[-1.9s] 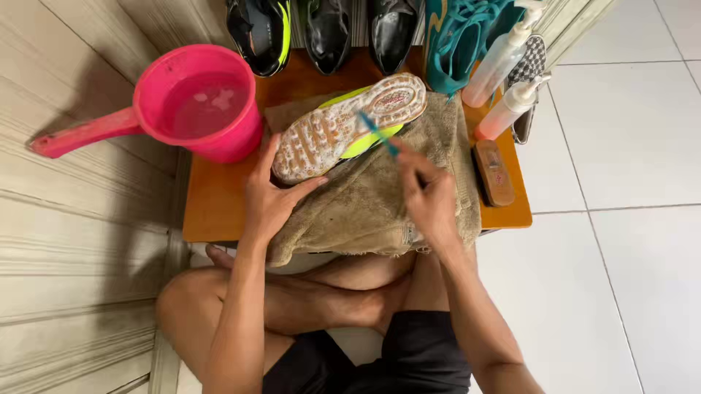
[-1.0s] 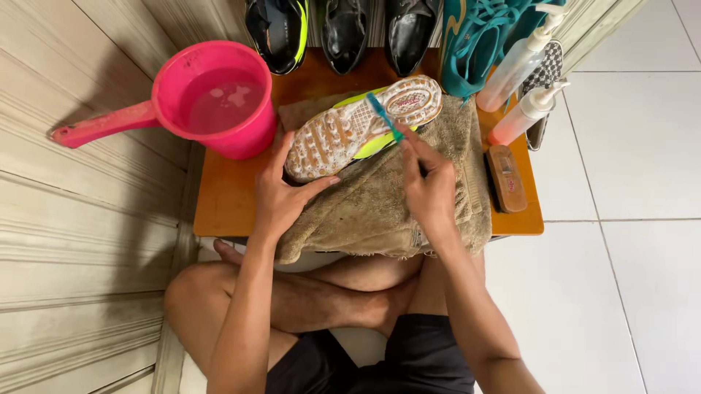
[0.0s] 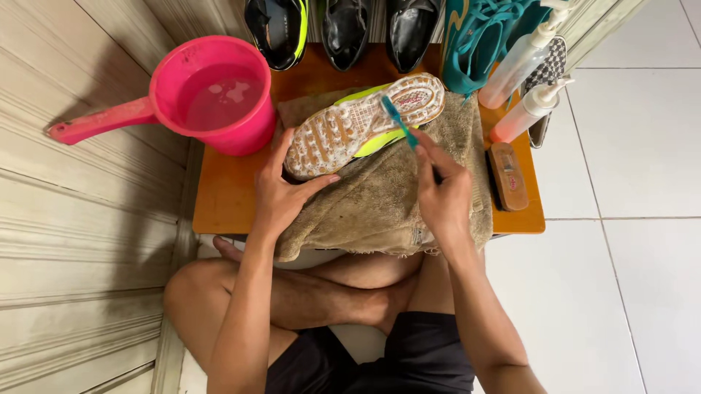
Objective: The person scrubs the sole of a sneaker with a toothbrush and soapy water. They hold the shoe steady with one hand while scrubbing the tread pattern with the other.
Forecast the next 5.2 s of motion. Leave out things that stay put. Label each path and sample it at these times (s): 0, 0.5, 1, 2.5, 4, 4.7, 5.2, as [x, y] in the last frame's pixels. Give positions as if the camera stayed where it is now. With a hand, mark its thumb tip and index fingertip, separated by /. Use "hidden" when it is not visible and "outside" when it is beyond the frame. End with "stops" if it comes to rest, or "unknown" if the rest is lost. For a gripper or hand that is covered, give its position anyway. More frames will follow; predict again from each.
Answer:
teal toothbrush: [407, 134] [390, 167] [408, 145] [455, 128] [427, 142] [387, 153] [377, 139]
right hand: [424, 153]/[411, 142] [408, 185]/[394, 170] [424, 165]/[412, 153] [468, 147]/[458, 131] [444, 159]/[433, 146] [400, 169]/[386, 156] [395, 156]/[380, 146]

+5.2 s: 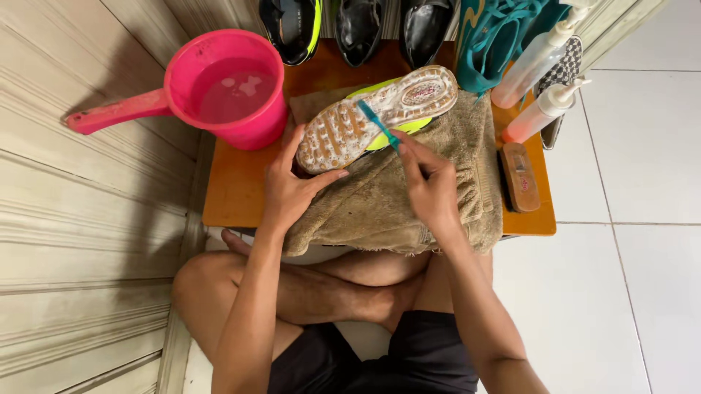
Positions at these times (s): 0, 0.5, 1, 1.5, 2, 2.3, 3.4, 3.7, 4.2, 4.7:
teal toothbrush: [389, 135] [379, 154] [373, 163] [375, 138] [350, 131] [366, 173] [340, 182] [324, 154] [321, 163] [341, 154]
right hand: [406, 152]/[391, 142] [397, 171]/[382, 155] [385, 178]/[383, 172] [387, 158]/[374, 136] [362, 145]/[354, 121] [375, 186]/[365, 164] [357, 201]/[343, 176] [339, 174]/[327, 152] [338, 180]/[324, 162] [355, 169]/[346, 156]

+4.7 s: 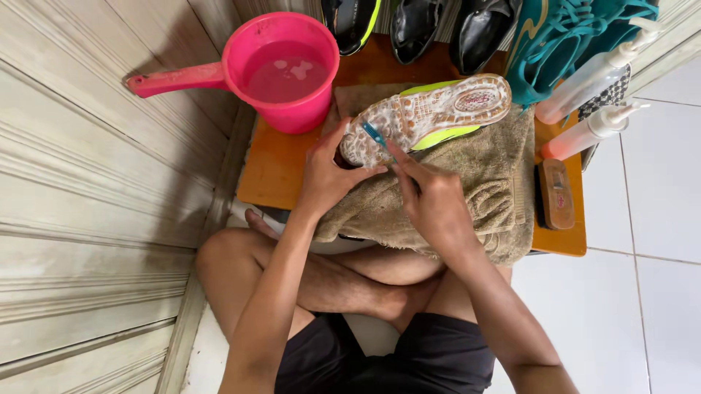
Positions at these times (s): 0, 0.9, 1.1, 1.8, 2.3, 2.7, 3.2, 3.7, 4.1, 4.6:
teal toothbrush: [388, 148] [421, 144] [426, 147] [421, 122] [442, 126] [440, 164] [443, 149] [482, 123] [497, 115] [524, 110]
right hand: [399, 164]/[391, 150] [427, 158]/[420, 148] [430, 160]/[422, 143] [427, 140]/[423, 120] [447, 144]/[442, 129] [442, 180]/[436, 169] [447, 163]/[441, 149] [487, 135]/[477, 129] [499, 132]/[494, 114] [528, 128]/[523, 112]

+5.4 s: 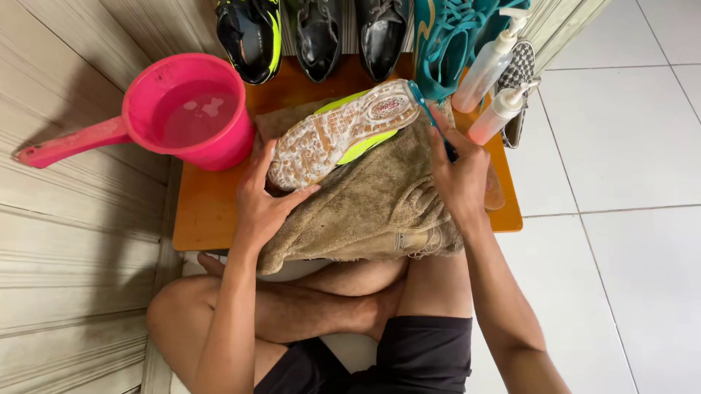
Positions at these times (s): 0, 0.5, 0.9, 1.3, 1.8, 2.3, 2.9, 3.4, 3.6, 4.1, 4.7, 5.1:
teal toothbrush: [432, 118] [432, 127] [426, 146] [402, 147] [421, 141] [422, 140] [387, 156] [380, 136] [388, 150] [379, 140] [405, 135] [424, 105]
left hand: [319, 189]/[274, 139] [320, 188]/[276, 138] [318, 186]/[273, 139] [320, 188]/[274, 139] [319, 187]/[274, 139] [320, 187]/[274, 139] [320, 187]/[274, 138] [317, 185]/[272, 140] [319, 188]/[275, 140] [319, 189]/[275, 139] [332, 184]/[281, 126] [327, 184]/[285, 132]
right hand: [436, 132]/[428, 137] [443, 142]/[435, 121] [431, 162]/[425, 144] [406, 161]/[401, 141] [422, 157]/[416, 149] [424, 151]/[415, 170] [392, 173]/[390, 161] [386, 153]/[385, 137] [396, 166]/[394, 146] [385, 158]/[381, 140] [411, 148]/[408, 131] [424, 121]/[417, 110]

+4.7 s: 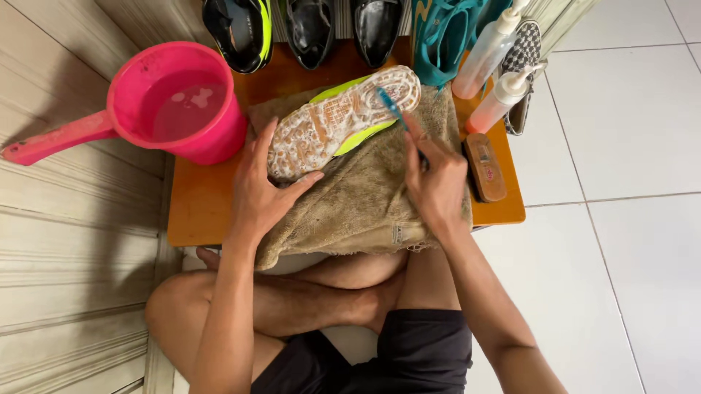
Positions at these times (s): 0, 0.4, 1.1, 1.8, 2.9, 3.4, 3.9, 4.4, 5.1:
teal toothbrush: [402, 123] [421, 90] [432, 104] [426, 131] [425, 114] [420, 107] [397, 110] [385, 117] [366, 117]
right hand: [408, 136]/[405, 118] [421, 108]/[414, 97] [435, 118]/[425, 111] [430, 151]/[426, 131] [432, 126]/[425, 107] [425, 121]/[418, 101] [400, 124]/[391, 112] [391, 131]/[384, 114] [373, 128]/[368, 115]

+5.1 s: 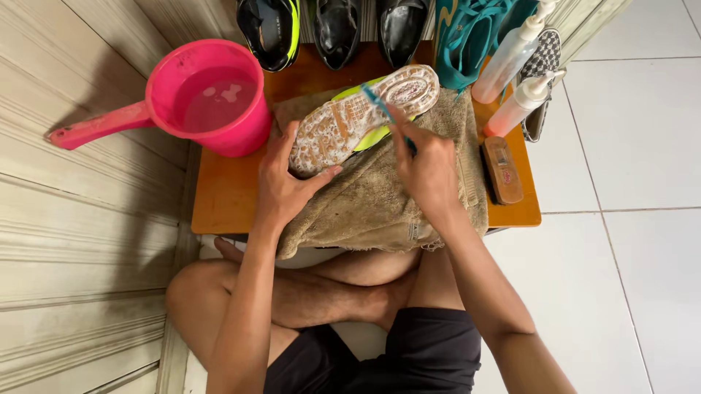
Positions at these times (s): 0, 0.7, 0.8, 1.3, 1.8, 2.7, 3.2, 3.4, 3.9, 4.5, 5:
teal toothbrush: [390, 117] [380, 139] [391, 136] [393, 120] [389, 147] [451, 94] [386, 124] [388, 119] [354, 145] [365, 135] [336, 131]
right hand: [397, 127]/[392, 115] [388, 156]/[382, 143] [397, 151]/[393, 137] [400, 139]/[395, 123] [401, 171]/[394, 151] [460, 112]/[455, 92] [392, 139]/[388, 130] [394, 133]/[390, 122] [361, 162]/[357, 144] [370, 152]/[366, 136] [346, 147]/[342, 126]

